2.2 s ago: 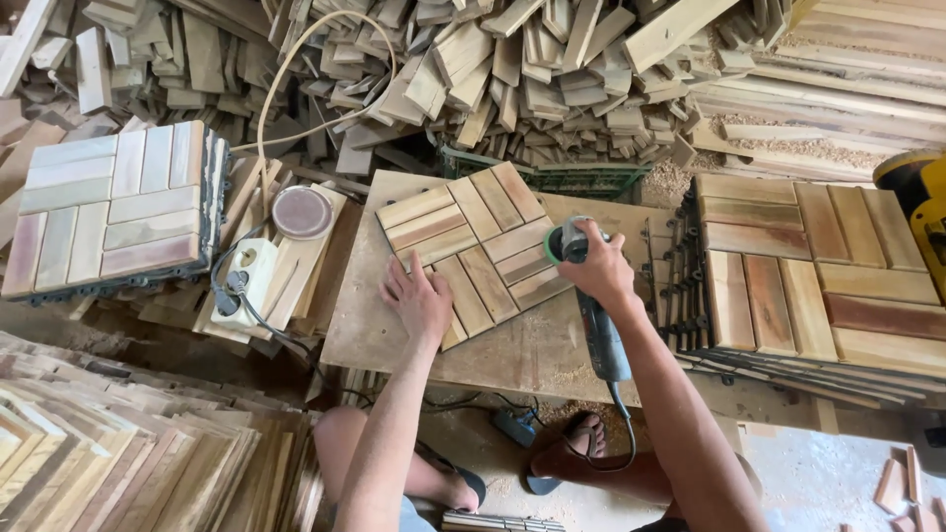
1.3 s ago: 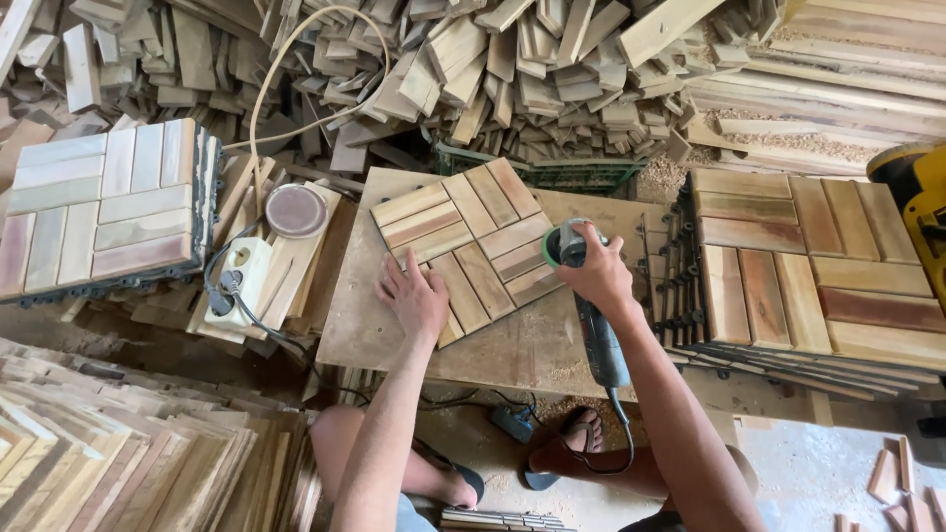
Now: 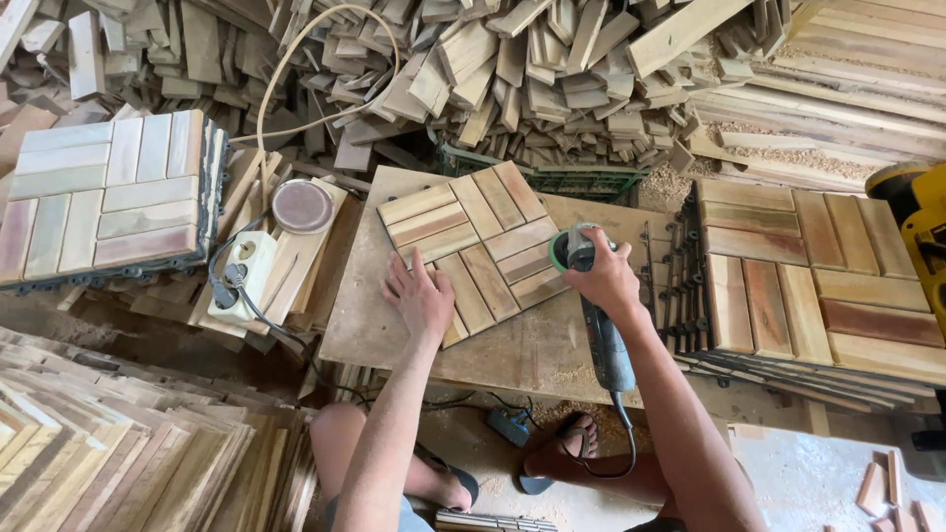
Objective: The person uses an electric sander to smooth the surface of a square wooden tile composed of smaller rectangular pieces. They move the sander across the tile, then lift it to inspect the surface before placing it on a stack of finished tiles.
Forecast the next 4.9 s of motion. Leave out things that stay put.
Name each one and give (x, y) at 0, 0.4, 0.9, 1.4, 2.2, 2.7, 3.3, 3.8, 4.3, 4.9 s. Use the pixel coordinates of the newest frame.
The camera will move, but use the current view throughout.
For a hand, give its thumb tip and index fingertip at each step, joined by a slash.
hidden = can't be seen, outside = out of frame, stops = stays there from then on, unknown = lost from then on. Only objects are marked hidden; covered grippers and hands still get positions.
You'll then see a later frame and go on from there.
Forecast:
blue-grey electric sander with green disc: (597, 309) (601, 309) (613, 312) (602, 314) (597, 313) (601, 314) (607, 316) (604, 318) (576, 327) (602, 328)
right hand: (568, 277)/(584, 233) (574, 278)/(590, 234) (586, 279)/(604, 237) (573, 281)/(588, 238) (568, 280)/(582, 236) (573, 280)/(587, 236) (577, 282)/(595, 239) (576, 284)/(591, 241) (546, 297)/(556, 250) (571, 297)/(583, 251)

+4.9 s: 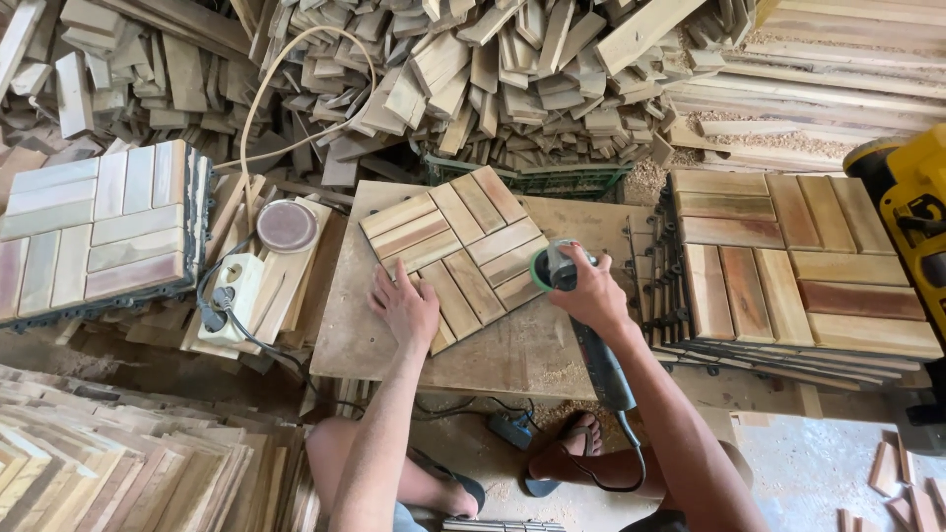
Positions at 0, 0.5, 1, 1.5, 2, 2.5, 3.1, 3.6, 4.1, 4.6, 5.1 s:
blue-grey electric sander with green disc: (585, 325) (592, 312) (569, 324) (548, 337) (586, 332) (599, 319) (564, 346) (561, 347) (579, 335) (596, 324) (579, 329)
right hand: (552, 297)/(562, 251) (565, 280)/(578, 237) (535, 295)/(546, 250) (515, 314)/(518, 266) (553, 301)/(561, 255) (568, 286)/(583, 242) (530, 319)/(537, 271) (528, 322)/(532, 273) (547, 307)/(554, 262) (565, 291)/(578, 247) (545, 300)/(558, 253)

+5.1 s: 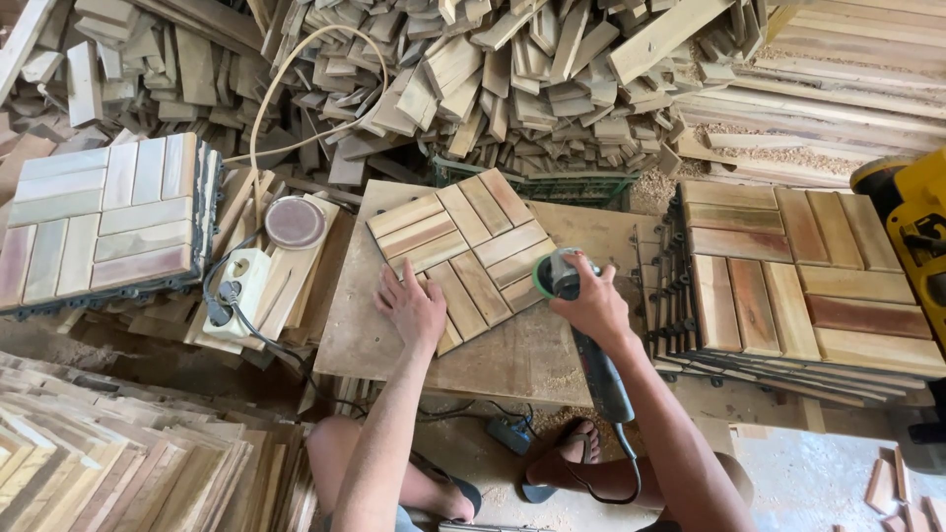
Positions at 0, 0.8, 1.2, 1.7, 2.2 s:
right hand: (552, 305)/(566, 258) (559, 298)/(574, 254) (546, 305)/(559, 258) (538, 304)/(547, 257) (546, 294)/(560, 248)

